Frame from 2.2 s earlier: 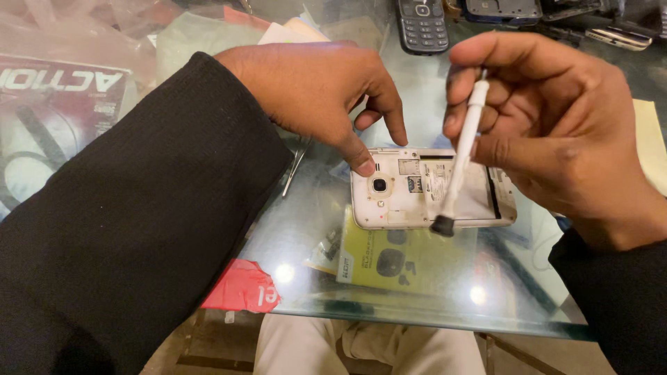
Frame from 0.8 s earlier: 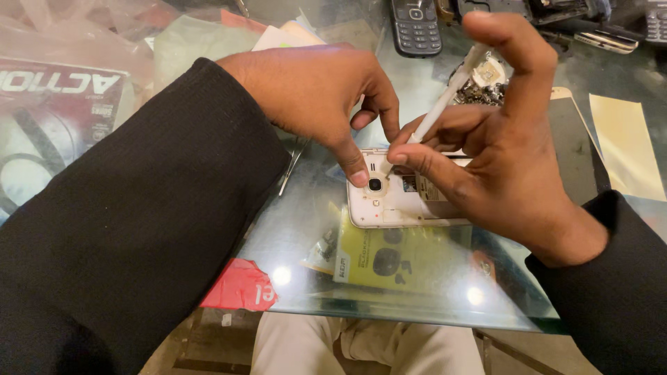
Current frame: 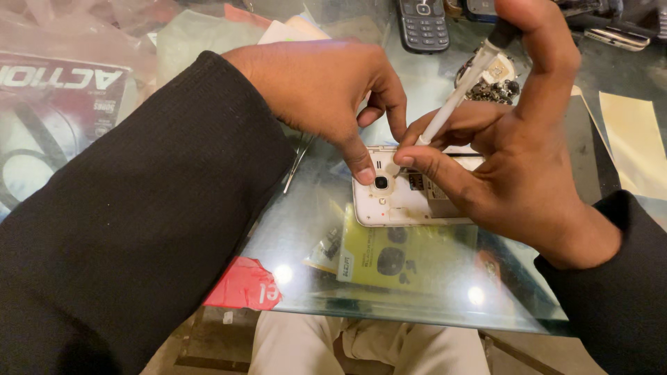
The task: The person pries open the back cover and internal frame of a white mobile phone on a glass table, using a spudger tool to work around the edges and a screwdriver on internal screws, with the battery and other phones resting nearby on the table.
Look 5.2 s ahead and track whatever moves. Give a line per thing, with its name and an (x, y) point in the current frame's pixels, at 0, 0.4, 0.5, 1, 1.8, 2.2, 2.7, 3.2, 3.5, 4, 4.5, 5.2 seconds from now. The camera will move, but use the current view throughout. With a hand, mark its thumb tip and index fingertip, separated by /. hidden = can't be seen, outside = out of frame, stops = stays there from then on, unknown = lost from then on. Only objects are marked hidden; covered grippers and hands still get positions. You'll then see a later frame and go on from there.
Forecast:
white smartphone with open back: (431, 187) (428, 188) (426, 190) (421, 193) stops
white screwdriver with black cap: (454, 100) (447, 103) (439, 112) (418, 121) (418, 115) (415, 113) (416, 113) (420, 112) (418, 111) (416, 115) (409, 121) (412, 109)
left hand: (359, 183)/(389, 140) (357, 184)/(388, 144) (359, 185)/(388, 144) (354, 187)/(374, 147) (350, 187)/(367, 145) (349, 189)/(363, 150) (349, 190)/(370, 149) (349, 188)/(370, 138) (351, 190)/(368, 145) (350, 189)/(367, 152) (346, 188)/(366, 151) (346, 188)/(361, 145)
right hand: (414, 151)/(512, 21) (407, 158)/(493, 35) (403, 165)/(479, 45) (391, 172)/(432, 56) (397, 170)/(451, 36) (399, 169)/(441, 38) (400, 168)/(448, 33) (386, 169)/(452, 34) (399, 168)/(449, 26) (399, 167)/(445, 36) (396, 165)/(429, 33) (405, 162)/(451, 24)

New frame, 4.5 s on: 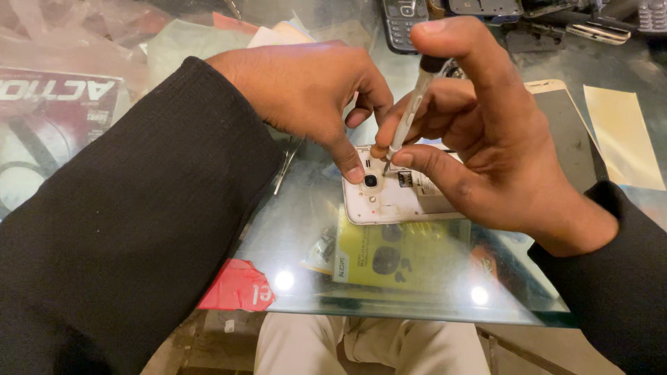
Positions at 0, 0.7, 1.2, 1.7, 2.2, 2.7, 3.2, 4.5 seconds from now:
white smartphone with open back: (422, 185) (422, 184) (419, 185) (420, 185) (416, 186) (416, 192) (415, 191) (406, 191)
white screwdriver with black cap: (411, 112) (412, 101) (448, 83) (401, 79) (387, 83) (373, 86) (375, 89) (373, 110)
left hand: (350, 183)/(368, 146) (350, 183)/(363, 141) (329, 182)/(387, 137) (334, 176)/(344, 129) (336, 172)/(347, 127) (340, 169)/(362, 122) (338, 172)/(359, 137) (334, 180)/(349, 143)
right hand: (399, 158)/(427, 25) (408, 155)/(448, 17) (423, 130)/outside (376, 130)/(450, 3) (366, 132)/(420, 4) (355, 127)/(389, 8) (351, 133)/(387, 18) (365, 144)/(392, 33)

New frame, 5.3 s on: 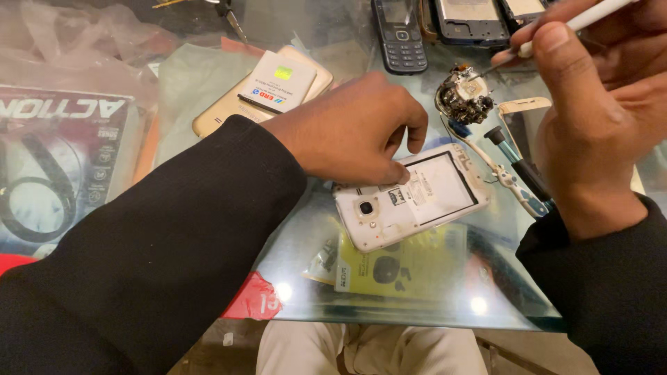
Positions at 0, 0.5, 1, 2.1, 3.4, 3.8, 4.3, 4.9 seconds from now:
white smartphone with open back: (411, 197) (374, 183) (377, 179) (386, 173) (385, 181) (390, 180) (384, 195) (385, 197)
white screwdriver with black cap: (563, 30) (550, 41) (510, 58) (456, 162) (424, 211) (426, 218) (416, 238) (416, 251)
left hand: (397, 175)/(403, 147) (361, 162)/(375, 116) (357, 154)/(374, 128) (344, 207)/(358, 153) (343, 217)/(361, 162) (348, 216)/(361, 164) (303, 282)/(324, 229) (302, 299)/(320, 240)
right hand: (555, 39)/(555, 39) (523, 57)/(536, 52) (476, 74)/(500, 56) (420, 199)/(506, 91) (423, 227)/(463, 160) (456, 209)/(457, 200) (443, 234)/(486, 232) (448, 263)/(496, 261)

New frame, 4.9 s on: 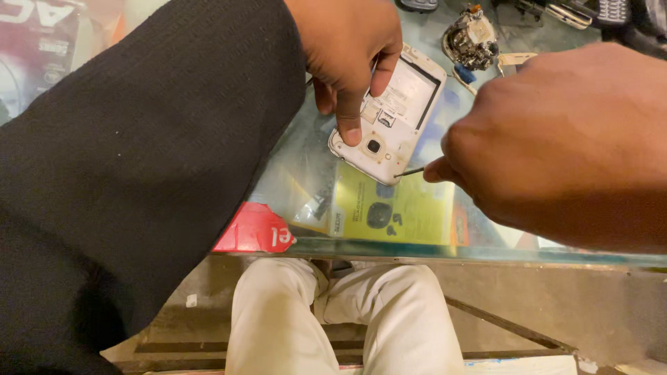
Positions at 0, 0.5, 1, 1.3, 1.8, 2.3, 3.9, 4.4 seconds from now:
white smartphone with open back: (390, 114) (392, 110) (396, 110) (396, 110) (397, 109) (396, 111) (420, 80) (420, 80)
white screwdriver with black cap: (421, 170) (403, 170) (416, 166) (443, 158) (491, 144) (542, 129) hidden hidden
left hand: (300, 215)/(321, 152) (316, 191)/(336, 130) (359, 135)/(369, 88) (361, 139)/(371, 92) (360, 138)/(368, 89) (360, 137)/(369, 87) (444, 19)/(416, 17) outside
right hand: (458, 178)/(504, 176) (494, 179)/(494, 167) (461, 170)/(506, 161) (479, 175)/(484, 161) (480, 179)/(487, 176) (507, 140)/(534, 135) (532, 123)/(526, 141) (567, 105)/(553, 127)

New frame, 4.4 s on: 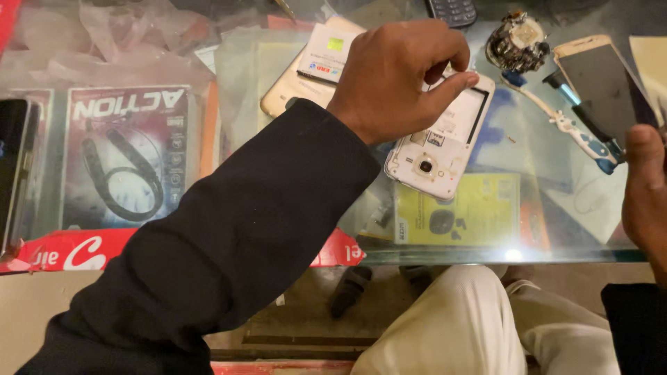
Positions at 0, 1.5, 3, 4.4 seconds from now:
white smartphone with open back: (441, 133) (441, 142) (438, 133) (428, 148)
white screwdriver with black cap: hidden (632, 120) (589, 26) (575, 30)
left hand: (478, 72)/(455, 68) (432, 109)/(442, 86) (433, 72)/(431, 40) (440, 98)/(449, 77)
right hand: (636, 132)/(625, 151) (611, 170)/(648, 101) (565, 46)/outside (540, 47)/outside

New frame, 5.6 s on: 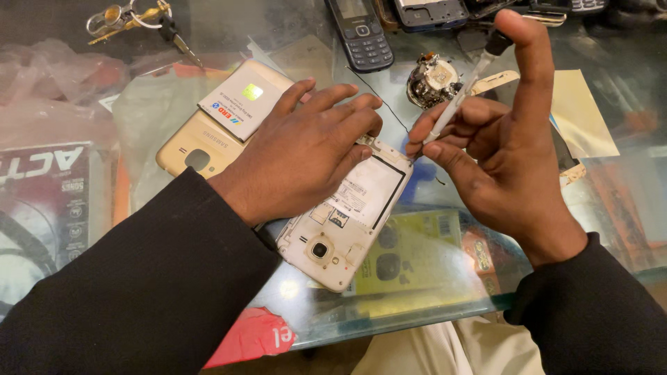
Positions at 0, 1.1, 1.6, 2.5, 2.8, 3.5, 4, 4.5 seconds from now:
white smartphone with open back: (346, 214) (344, 213) (343, 211) (348, 221) (352, 221) (356, 221) (367, 197) (369, 195)
white screwdriver with black cap: (459, 99) (415, 147) (413, 140) (416, 140) (424, 132) (425, 133) (452, 128) (442, 122)
left hand: (367, 152)/(370, 130) (374, 170)/(365, 126) (374, 171)/(371, 132) (375, 182)/(374, 138) (379, 182)/(381, 138) (387, 177)/(377, 123) (392, 176)/(390, 113) (387, 171)/(386, 122)
right hand: (422, 141)/(504, 6) (398, 168)/(411, 152) (393, 171)/(409, 155) (396, 177)/(410, 156) (399, 182)/(411, 161) (401, 173)/(402, 152) (405, 162)/(420, 133) (405, 156)/(417, 134)

